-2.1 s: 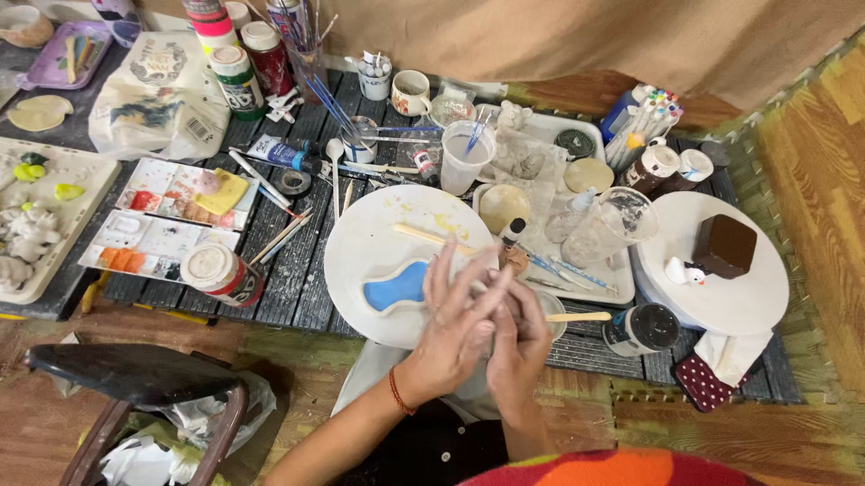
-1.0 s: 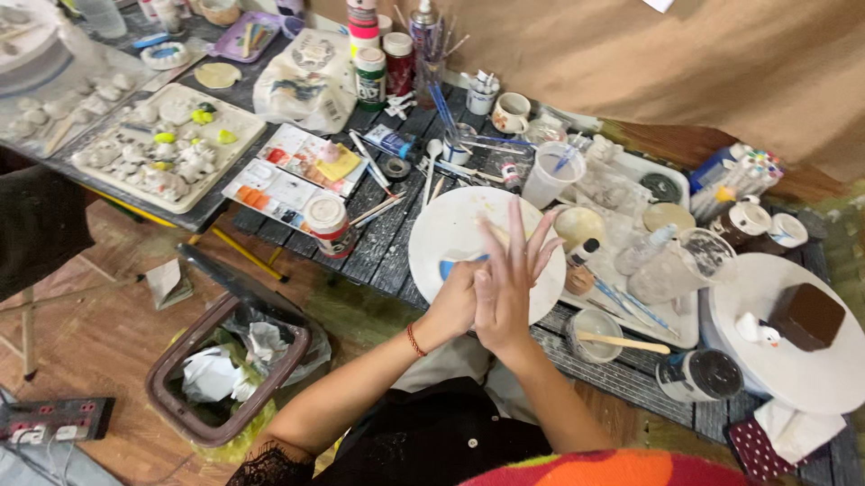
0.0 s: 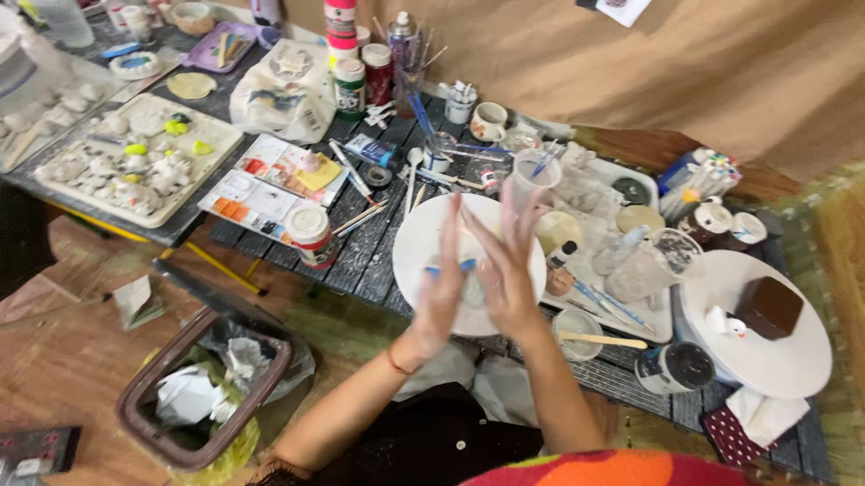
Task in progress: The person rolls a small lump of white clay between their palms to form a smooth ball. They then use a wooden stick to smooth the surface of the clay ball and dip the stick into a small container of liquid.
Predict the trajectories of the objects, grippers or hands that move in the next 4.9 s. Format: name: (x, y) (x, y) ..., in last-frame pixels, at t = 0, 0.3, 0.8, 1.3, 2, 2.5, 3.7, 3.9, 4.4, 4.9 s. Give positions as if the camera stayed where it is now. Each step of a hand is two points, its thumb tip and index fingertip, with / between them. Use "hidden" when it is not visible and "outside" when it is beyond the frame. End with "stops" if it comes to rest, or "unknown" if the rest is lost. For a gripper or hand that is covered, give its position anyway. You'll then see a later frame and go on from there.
white clay ball: (472, 290) (485, 283) (513, 323) (517, 324) (523, 325) (492, 321) (512, 323) (529, 324) (541, 301) (538, 320)
left hand: (458, 261)/(454, 205) (450, 247)/(484, 183) (497, 333)/(517, 241) (433, 271)/(478, 215) (477, 343)/(516, 230) (474, 236)/(496, 166) (475, 277)/(525, 193) (521, 288)/(550, 213) (511, 297)/(537, 216) (507, 297)/(539, 222)
right hand: (486, 271)/(473, 212) (481, 306)/(506, 225) (560, 300)/(555, 208) (496, 277)/(504, 207) (569, 294)/(537, 211) (496, 354)/(515, 262) (500, 376)/(552, 266) (498, 364)/(575, 270) (530, 311)/(582, 221) (545, 338)/(590, 244)

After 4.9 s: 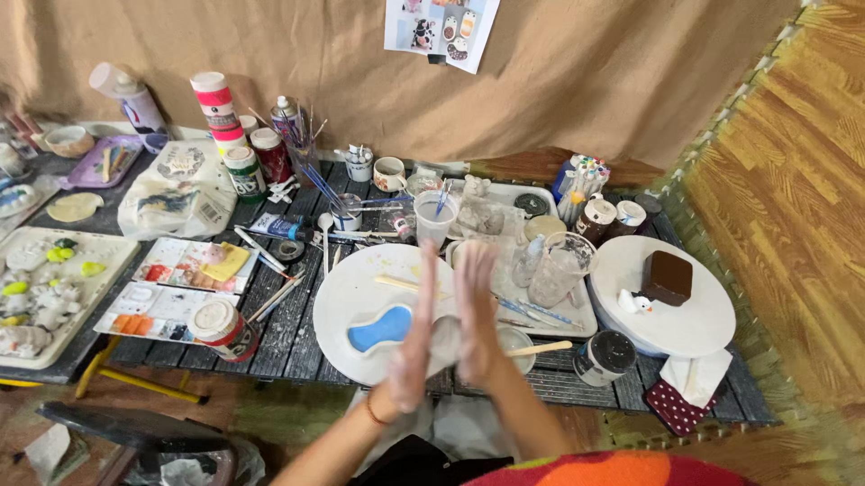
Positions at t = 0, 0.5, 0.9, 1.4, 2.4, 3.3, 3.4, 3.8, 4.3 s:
white clay ball: (446, 339) (428, 338) (430, 326) (407, 342) hidden hidden (430, 338) (434, 340) (448, 329)
left hand: (404, 324)/(423, 252) (370, 304)/(402, 226) (375, 321)/(404, 238) (368, 317)/(392, 232) (394, 292)/(409, 228) (371, 309)/(407, 239) (387, 341)/(421, 263) (415, 322)/(418, 241) (447, 312)/(458, 310)
right hand: (458, 354)/(471, 258) (437, 378)/(454, 281) (439, 350)/(447, 257) (413, 401)/(432, 302) (373, 415)/(375, 296) (399, 421)/(421, 303) (429, 346)/(462, 253) (461, 369)/(488, 274) (544, 292)/(517, 246)

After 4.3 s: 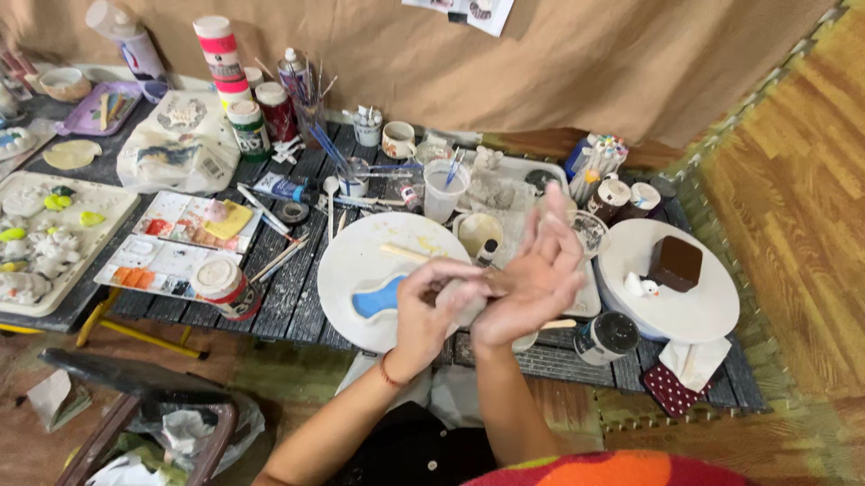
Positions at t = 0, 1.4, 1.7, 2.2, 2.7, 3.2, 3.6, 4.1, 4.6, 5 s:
white clay ball: (461, 300) (472, 323) (477, 341) (473, 354) (464, 341) (467, 347) (462, 336) (459, 338) (460, 340) (463, 343)
left hand: (462, 283)/(472, 281) (453, 307)/(487, 310) (467, 363)/(479, 304) (482, 387)/(472, 320) (485, 375)/(469, 315) (468, 370)/(464, 316) (467, 362)/(464, 306) (460, 358)/(463, 307) (447, 355)/(462, 307) (460, 356)/(469, 315)
right hand: (571, 271)/(547, 221) (444, 352)/(476, 286) (450, 365)/(462, 300) (466, 386)/(457, 313) (476, 383)/(478, 301) (457, 354)/(461, 316) (461, 346)/(460, 301) (469, 345)/(459, 310) (462, 345)/(455, 302) (466, 346)/(458, 282)

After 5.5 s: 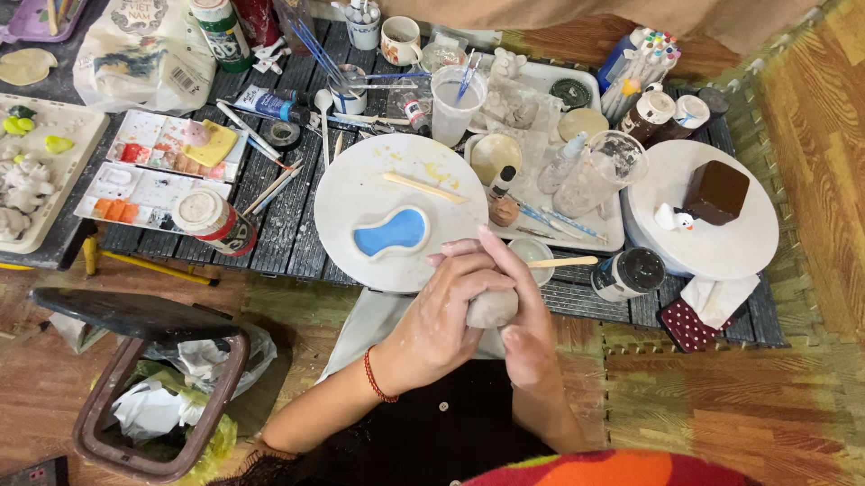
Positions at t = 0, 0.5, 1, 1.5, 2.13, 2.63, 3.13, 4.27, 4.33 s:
white clay ball: (492, 306) (493, 313) (476, 306) (474, 310) (473, 303) (450, 282) (486, 306) (456, 313) (479, 309)
left hand: (482, 318)/(499, 279) (489, 318)/(502, 284) (496, 344)/(490, 287) (458, 306)/(486, 286) (458, 291)/(487, 268) (474, 267)/(465, 251) (455, 263)/(462, 172) (400, 280)/(392, 158) (422, 302)/(421, 178)
right hand: (497, 315)/(479, 235) (498, 321)/(482, 236) (523, 333)/(518, 233) (505, 326)/(474, 261) (488, 320)/(470, 259) (505, 296)/(480, 217) (478, 314)/(526, 226) (576, 393)/(556, 323) (571, 380)/(585, 271)

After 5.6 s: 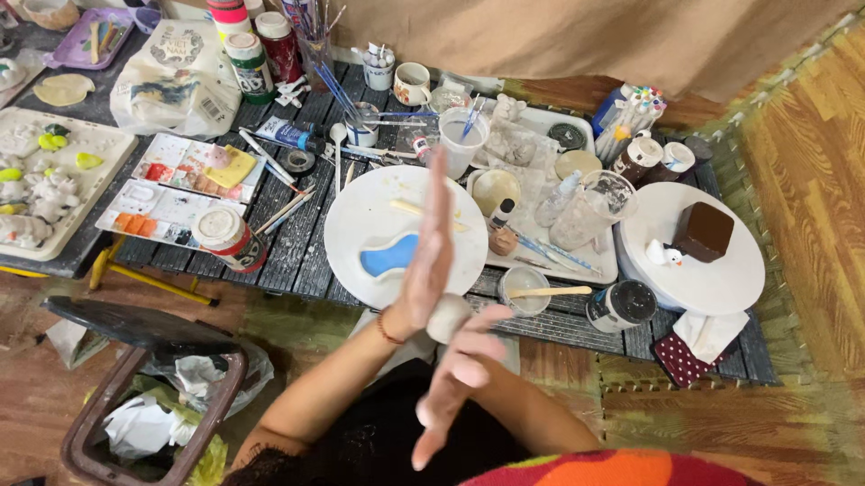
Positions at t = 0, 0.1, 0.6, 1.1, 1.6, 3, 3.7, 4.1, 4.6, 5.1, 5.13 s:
white clay ball: (449, 319) (464, 310) (479, 310) (488, 316) (487, 296) (483, 291) (459, 287) (450, 312) (475, 293) (457, 302) (455, 299)
left hand: (413, 250)/(438, 160) (441, 273)/(466, 184) (471, 297)/(509, 224) (466, 300)/(505, 234) (457, 310)/(496, 227) (448, 305)/(465, 208) (411, 247)/(444, 169) (405, 269)/(444, 185) (442, 295)/(462, 206) (395, 249)/(414, 172) (385, 252)/(404, 172)
right hand: (458, 409)/(493, 295) (482, 364)/(516, 254) (477, 380)/(519, 264) (507, 325)/(550, 227) (541, 279)/(534, 208) (540, 277)/(534, 188) (486, 277)/(492, 207) (477, 319)/(480, 235) (518, 257)/(499, 184) (421, 298)/(444, 229) (423, 294)/(443, 232)

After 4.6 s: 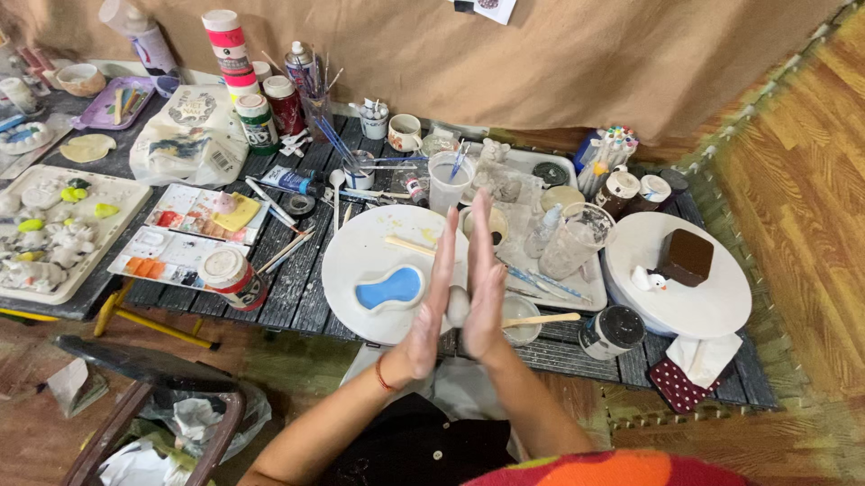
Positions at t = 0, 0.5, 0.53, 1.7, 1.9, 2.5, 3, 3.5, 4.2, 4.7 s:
white clay ball: (458, 306) (442, 317) (440, 314) (438, 321) (478, 325) (433, 318) (428, 339) (416, 354) (449, 305) (433, 304)
left hand: (425, 307)/(444, 226) (380, 266)/(399, 198) (372, 270)/(390, 197) (381, 335)/(433, 221) (437, 376)/(489, 271) (405, 293)/(421, 221) (441, 299)/(456, 227) (403, 274)/(425, 201) (386, 266)/(425, 223) (412, 268)/(411, 223)
right hand: (496, 271)/(479, 205) (409, 315)/(429, 248) (411, 311)/(428, 251) (494, 328)/(497, 232) (553, 286)/(563, 198) (478, 303)/(447, 225) (466, 367)/(473, 265) (429, 342)/(436, 279) (441, 294)/(428, 288) (622, 327)/(632, 251)

